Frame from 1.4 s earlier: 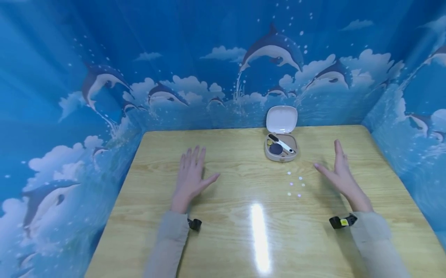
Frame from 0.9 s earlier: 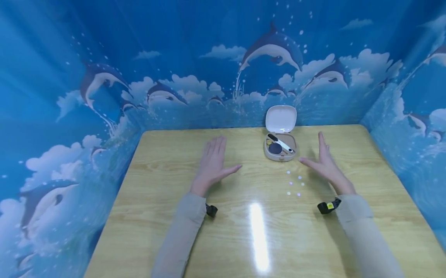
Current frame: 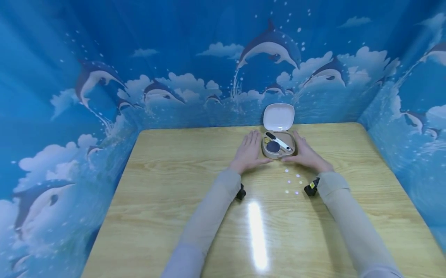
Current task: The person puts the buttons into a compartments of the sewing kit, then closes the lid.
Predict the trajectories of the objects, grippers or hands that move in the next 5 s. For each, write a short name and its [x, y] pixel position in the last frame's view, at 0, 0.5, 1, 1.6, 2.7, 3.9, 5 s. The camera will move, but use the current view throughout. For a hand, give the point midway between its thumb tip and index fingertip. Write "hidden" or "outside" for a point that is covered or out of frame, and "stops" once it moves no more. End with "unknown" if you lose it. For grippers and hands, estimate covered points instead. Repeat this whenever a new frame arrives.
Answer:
beige sewing kit with white lid: [278, 138] [278, 138] [271, 141] [259, 144] [250, 159] [250, 171] [251, 170]
right hand: [287, 144] [283, 143] [277, 146] [264, 149] [256, 166] [258, 180] [299, 161]

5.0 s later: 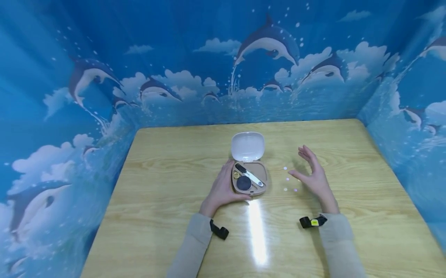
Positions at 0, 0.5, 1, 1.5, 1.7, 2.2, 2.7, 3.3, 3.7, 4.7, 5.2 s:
small white button: [285, 168] [285, 168] [285, 168] [285, 168] [285, 168] [286, 169] [287, 168] [287, 168] [288, 164] [258, 162] [249, 165]
right hand: [298, 159] [297, 160] [287, 166] [286, 169] [286, 169] [288, 169] [288, 169] [289, 168] [289, 164] [260, 163] [250, 166]

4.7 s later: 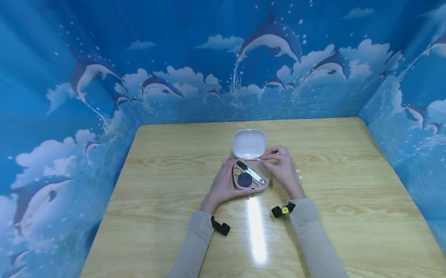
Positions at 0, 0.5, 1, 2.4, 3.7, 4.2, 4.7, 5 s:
small white button: [259, 159] [251, 163] stops
right hand: [261, 161] [251, 164] [252, 164] [301, 152] [298, 171] stops

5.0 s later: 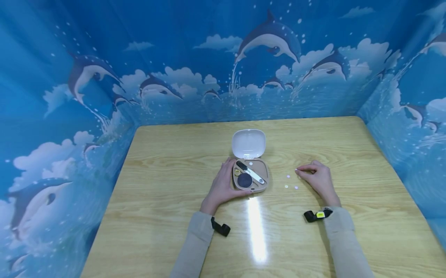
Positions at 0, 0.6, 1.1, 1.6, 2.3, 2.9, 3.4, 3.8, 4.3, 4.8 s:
small white button: [295, 170] [294, 164] [286, 159] [270, 157] [256, 164] stops
right hand: [297, 171] [295, 165] [287, 159] [272, 158] [256, 165] [255, 164] [256, 163] [260, 162] [274, 163] [293, 165]

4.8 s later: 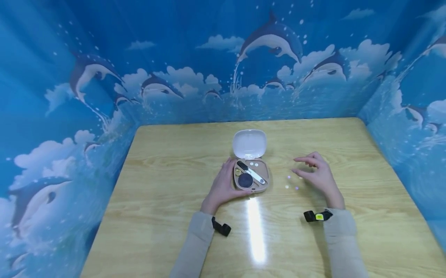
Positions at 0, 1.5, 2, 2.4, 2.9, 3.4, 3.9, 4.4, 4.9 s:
small cream button: [300, 178] [300, 178] [300, 178] [300, 177] [300, 178] [300, 178] [298, 174] [292, 169] [284, 165]
right hand: [294, 165] [302, 179] [301, 178] [301, 177] [301, 179] [302, 178] [299, 175] [294, 170] [285, 167]

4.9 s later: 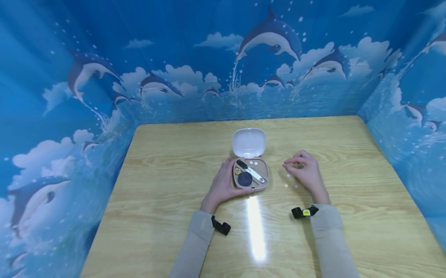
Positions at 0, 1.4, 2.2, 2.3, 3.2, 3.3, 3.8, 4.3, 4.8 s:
small cream button: [283, 164] [259, 169] stops
right hand: [284, 165] [260, 169] [268, 166] [271, 166] [295, 170] [296, 171] [292, 174] stops

